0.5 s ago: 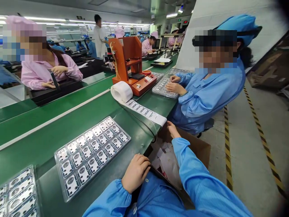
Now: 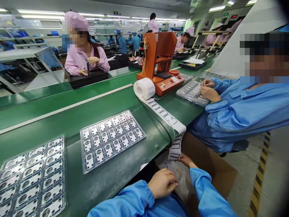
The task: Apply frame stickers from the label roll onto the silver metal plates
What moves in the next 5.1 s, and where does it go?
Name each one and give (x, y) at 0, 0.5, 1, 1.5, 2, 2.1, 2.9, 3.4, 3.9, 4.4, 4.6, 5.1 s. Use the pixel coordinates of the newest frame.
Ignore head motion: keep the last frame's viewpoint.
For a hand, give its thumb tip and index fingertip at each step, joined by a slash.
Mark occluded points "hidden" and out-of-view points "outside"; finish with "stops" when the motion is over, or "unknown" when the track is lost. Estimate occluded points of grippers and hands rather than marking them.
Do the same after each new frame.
white label roll strip: (172, 125) (181, 140) (182, 140) (180, 140) (180, 140) (179, 140) (178, 142) (179, 142) (178, 142) (177, 141) (177, 139) (160, 121)
black frame sticker: hidden (184, 164) (183, 161) (182, 159) (184, 161) (183, 160) (184, 162) (183, 163) (183, 163) (181, 167) (176, 165) (144, 143)
left hand: (177, 186)/(179, 185) (183, 173)/(179, 166) (177, 163)/(175, 156) (179, 161)/(178, 162) (180, 162)/(178, 165) (180, 161)/(178, 166) (180, 167)/(180, 159) (181, 165)/(180, 164) (181, 165)/(180, 165) (178, 168)/(174, 154) (176, 180)/(173, 160) (134, 192)/(140, 176)

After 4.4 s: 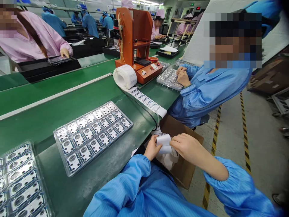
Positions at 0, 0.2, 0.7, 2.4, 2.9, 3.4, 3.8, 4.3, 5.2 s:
white label roll strip: (160, 124) (160, 122) (143, 107) stops
black frame sticker: (165, 143) (161, 143) (131, 130) hidden (124, 143) (120, 147) (122, 146) (117, 150) (117, 151)
silver metal plate: (98, 114) (98, 114) (98, 114) (117, 143) (115, 151) stops
left hand: (162, 146)/(159, 136) (162, 156)/(158, 141) (127, 177)/(131, 161) (118, 144)/(118, 138) (113, 148)/(117, 147) (115, 152)/(118, 147) (112, 148)/(118, 146) (108, 147)/(119, 146) (111, 148)/(119, 146)
right hand: (172, 144)/(173, 147) (170, 145)/(165, 144) (137, 131)/(133, 131) unknown

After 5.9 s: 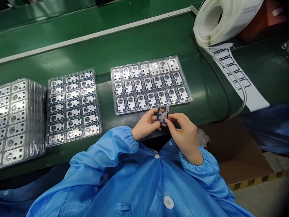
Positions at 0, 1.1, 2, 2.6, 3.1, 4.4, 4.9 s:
left hand: (163, 125)/(164, 112) (167, 119)/(163, 111) (167, 120)/(164, 112) (165, 123)/(163, 111) (166, 124)/(164, 111) stops
right hand: (168, 119)/(166, 119) (167, 120)/(166, 118) (168, 120)/(165, 118) (172, 121)/(164, 118) (171, 121)/(165, 118) (170, 125)/(163, 118) (174, 122)/(167, 115)

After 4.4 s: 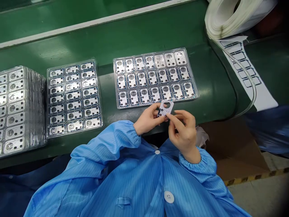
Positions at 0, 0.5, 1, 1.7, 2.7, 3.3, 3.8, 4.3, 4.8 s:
black frame sticker: (164, 111) (166, 111) (167, 111) (169, 114) (166, 120) (164, 120) (165, 123) (152, 105) (176, 42)
silver metal plate: (166, 109) (166, 111) (167, 111) (168, 114) (166, 120) (163, 120) (164, 122) (153, 109) (175, 59)
left hand: (172, 119)/(168, 107) (171, 121)/(169, 109) (172, 121)/(169, 109) (174, 124)/(172, 111) (170, 113)/(171, 112) (168, 110)/(169, 112) (169, 110)/(168, 115) (152, 97)/(154, 105) (159, 103)/(158, 115)
right hand: (174, 121)/(167, 114) (178, 118)/(171, 111) (174, 114)/(172, 111) (172, 112)/(174, 112) (173, 111)/(173, 119) (172, 111)/(172, 120) (171, 113)/(171, 122) (154, 110)/(153, 109) (178, 62)/(178, 64)

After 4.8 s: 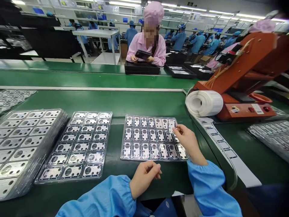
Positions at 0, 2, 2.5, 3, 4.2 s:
black frame sticker: (172, 125) hidden (156, 133) hidden hidden
silver metal plate: (172, 125) hidden (159, 121) stops
silver metal plate: (165, 123) hidden (164, 168) (154, 172) (173, 201)

